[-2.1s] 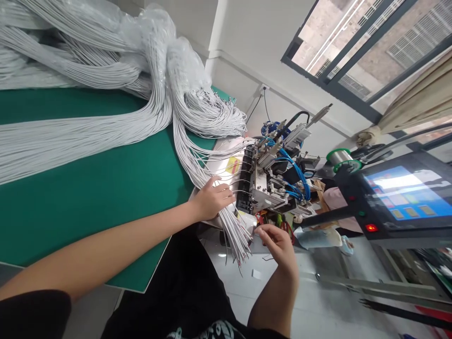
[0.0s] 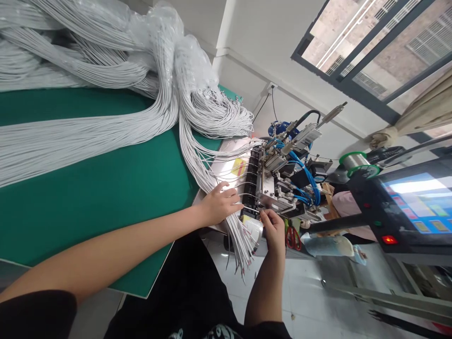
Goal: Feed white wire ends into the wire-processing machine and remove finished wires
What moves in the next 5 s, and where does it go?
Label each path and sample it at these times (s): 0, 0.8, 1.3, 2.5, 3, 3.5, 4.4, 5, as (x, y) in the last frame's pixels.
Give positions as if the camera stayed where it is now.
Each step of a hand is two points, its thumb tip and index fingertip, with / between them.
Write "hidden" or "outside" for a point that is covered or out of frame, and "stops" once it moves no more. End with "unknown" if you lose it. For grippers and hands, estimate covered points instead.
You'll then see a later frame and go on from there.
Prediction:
white wire: (250, 209) (249, 207) (247, 196) hidden hidden hidden hidden hidden
white wire: hidden hidden (248, 234) (251, 214) (250, 210) (250, 209) (247, 196) hidden
white wire: hidden hidden hidden hidden hidden hidden (244, 226) (252, 210)
right hand: (262, 212)/(262, 221) (265, 215)/(264, 224) (258, 245)/(258, 250) (266, 212)/(263, 216) (262, 212)/(263, 220) (261, 212)/(262, 219) (253, 239)/(253, 242) (269, 211)/(265, 215)

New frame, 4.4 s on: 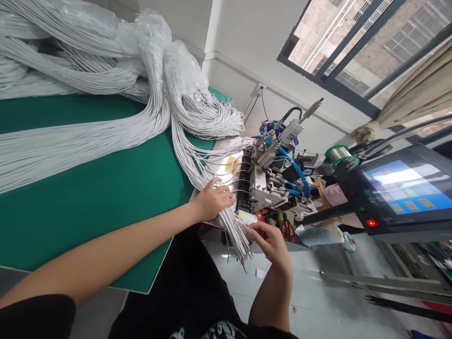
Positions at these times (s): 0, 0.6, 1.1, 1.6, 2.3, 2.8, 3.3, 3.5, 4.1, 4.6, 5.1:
white wire: (239, 219) (246, 204) (245, 205) (244, 204) (241, 192) hidden hidden hidden hidden hidden hidden
white wire: hidden hidden hidden hidden hidden (239, 208) (243, 207) (241, 208) (246, 204) (244, 203) (241, 193)
right hand: (249, 231)/(248, 235) (262, 204)/(259, 209) (259, 205)/(257, 210) (256, 207)/(257, 214) (261, 213)/(259, 217) (248, 212)/(246, 216) (257, 207)/(254, 211) (254, 208)/(252, 213) (257, 207)/(257, 214) (256, 207)/(256, 213) (261, 209)/(260, 217)

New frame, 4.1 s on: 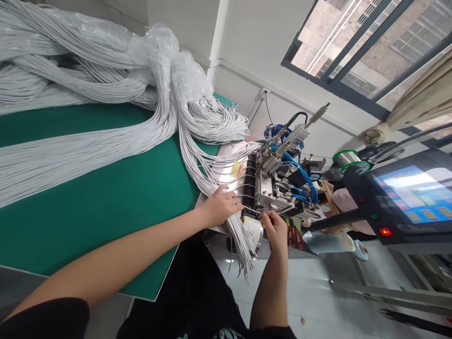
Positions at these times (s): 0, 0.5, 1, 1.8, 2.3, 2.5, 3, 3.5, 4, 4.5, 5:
white wire: (251, 210) (249, 209) (247, 198) hidden hidden hidden hidden hidden hidden hidden hidden
left hand: (233, 206)/(242, 207) (229, 207)/(240, 205) (229, 207)/(239, 205) (237, 204)/(236, 207) (236, 205)/(234, 210) (234, 207)/(234, 211) (234, 205)/(243, 209) (230, 207)/(241, 208) (224, 207)/(242, 210) stops
right hand: (263, 213)/(263, 220) (261, 213)/(262, 219) (267, 216)/(266, 223) (261, 219)/(260, 222) (262, 219)/(260, 221) (256, 217)/(253, 221) (262, 212)/(261, 216) (261, 212)/(261, 218) (308, 216)/(305, 215) (382, 208)/(398, 206) (376, 197)/(388, 195)

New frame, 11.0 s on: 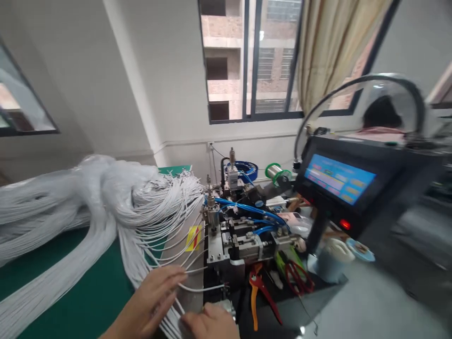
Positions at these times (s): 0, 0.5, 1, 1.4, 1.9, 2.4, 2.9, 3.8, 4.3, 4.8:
bundle of white wires: (150, 297) (167, 309) (165, 304) (163, 307) (162, 307) (162, 307) (162, 310) stops
left hand: (172, 299)/(187, 280) (170, 320)/(203, 293) (170, 321)/(201, 301) (170, 326)/(192, 314) (170, 327)/(190, 316) (170, 328)/(191, 314) (170, 329)/(190, 316) (172, 329)/(200, 306) stops
right hand: (186, 326)/(188, 320) (230, 332)/(219, 305) (310, 198)/(328, 190) (295, 195)/(303, 187) (294, 198)/(300, 192) (293, 197)/(301, 192) (295, 196)/(312, 186) (302, 196)/(313, 186) stops

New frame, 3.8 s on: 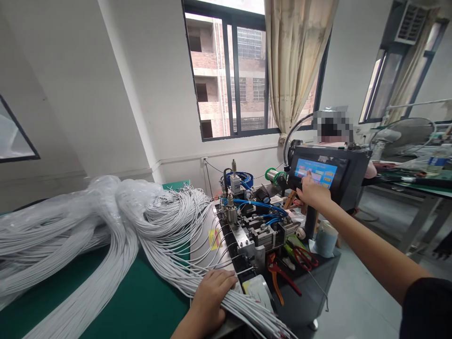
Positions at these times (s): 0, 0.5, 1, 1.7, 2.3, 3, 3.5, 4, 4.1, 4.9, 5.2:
bundle of white wires: (208, 296) (209, 296) (209, 295) (210, 293) (208, 293) (208, 296) (209, 293) (212, 290) (213, 288) (215, 287) (216, 285)
white wire: hidden hidden hidden hidden hidden (248, 296) (239, 282) (244, 274) (244, 272) (247, 268) (248, 268)
left hand: (221, 307)/(239, 283) (221, 308)/(240, 283) (221, 306)/(240, 283) (221, 306)/(240, 281) (219, 304)/(239, 279) (222, 299)/(237, 285) (230, 286)/(235, 277) (232, 280)/(236, 279) (232, 280)/(237, 279) (226, 285)/(242, 273) (228, 282)/(242, 271)
right hand: (297, 188)/(303, 180) (297, 187)/(304, 179) (298, 187)/(304, 179) (291, 198)/(296, 195) (278, 273)/(281, 282) (258, 292)/(258, 296) (249, 277)/(250, 287) (255, 265)/(256, 270) (254, 265)/(256, 270) stops

